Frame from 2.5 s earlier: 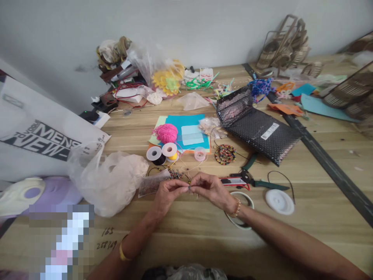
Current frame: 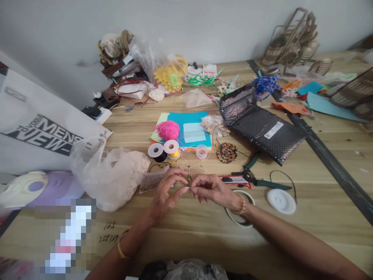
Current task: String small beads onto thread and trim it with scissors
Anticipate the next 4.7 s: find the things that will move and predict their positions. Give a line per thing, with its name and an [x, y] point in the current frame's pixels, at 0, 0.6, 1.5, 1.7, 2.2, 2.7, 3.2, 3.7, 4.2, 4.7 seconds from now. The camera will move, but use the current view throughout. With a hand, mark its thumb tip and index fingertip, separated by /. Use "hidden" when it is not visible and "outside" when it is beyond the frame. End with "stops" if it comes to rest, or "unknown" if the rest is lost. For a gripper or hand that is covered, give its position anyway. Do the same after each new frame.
left hand: [186, 188]/[188, 187] [185, 186]/[185, 189] [174, 185]/[175, 187] [174, 185]/[175, 188] [182, 183]/[183, 185] [189, 187]/[188, 185] [190, 188]/[188, 185] [189, 189]/[187, 185] [188, 188]/[187, 186] [188, 186]/[189, 185]
right hand: [192, 191]/[194, 193] [191, 189]/[194, 191] [193, 183]/[196, 186] [192, 183]/[196, 186] [195, 189]/[199, 190] [192, 189]/[195, 191] stops

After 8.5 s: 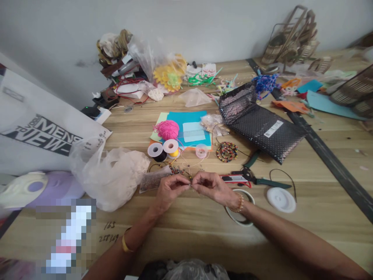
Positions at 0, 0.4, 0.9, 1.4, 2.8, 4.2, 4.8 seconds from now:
left hand: [190, 188]/[190, 186] [191, 189]/[190, 186] [191, 189]/[190, 187] [191, 189]/[188, 186] [192, 189]/[192, 188] [188, 189]/[185, 191] [187, 193]/[186, 193]

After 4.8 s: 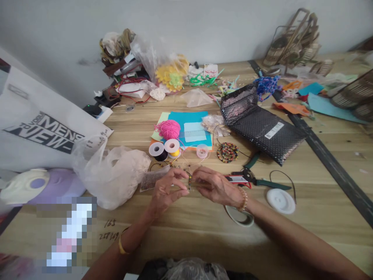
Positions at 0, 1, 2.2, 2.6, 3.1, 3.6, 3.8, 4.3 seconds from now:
left hand: [188, 192]/[187, 192] [191, 193]/[191, 193] [176, 181]/[177, 183] [178, 180]/[180, 183] [186, 181]/[185, 180] [189, 182]/[188, 182] stops
right hand: [200, 188]/[193, 185] [193, 194]/[192, 193] [194, 184]/[194, 185] [193, 185]/[193, 187] stops

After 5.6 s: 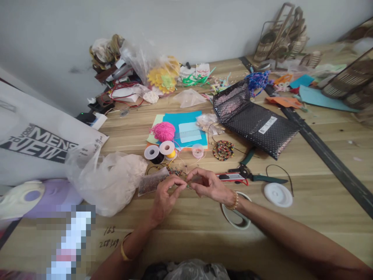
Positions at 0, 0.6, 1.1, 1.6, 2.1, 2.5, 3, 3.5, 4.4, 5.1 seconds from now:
left hand: [186, 185]/[187, 189] [185, 189]/[187, 191] [180, 185]/[183, 186] [171, 181]/[173, 183] [172, 182]/[173, 186] [174, 179]/[176, 182] [184, 184]/[184, 184] [185, 185]/[185, 185] [187, 189]/[184, 188] [181, 186]/[178, 189]
right hand: [189, 186]/[189, 182] [191, 190]/[189, 184] [189, 188]/[191, 189] [188, 186]/[193, 187] [188, 185]/[193, 187] [189, 184]/[192, 186] [188, 188]/[192, 189] [188, 189]/[191, 191] [187, 190]/[190, 191] [191, 188]/[191, 185]

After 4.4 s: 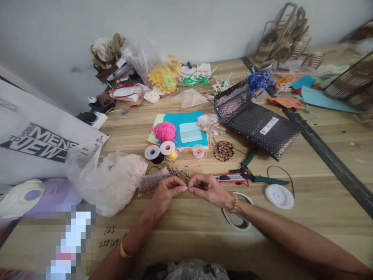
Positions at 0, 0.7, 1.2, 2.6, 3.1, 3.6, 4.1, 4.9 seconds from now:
left hand: [187, 189]/[184, 189] [182, 186]/[178, 190] [187, 195]/[185, 196] [176, 182]/[178, 186] [185, 185]/[184, 184] [186, 186]/[186, 186] stops

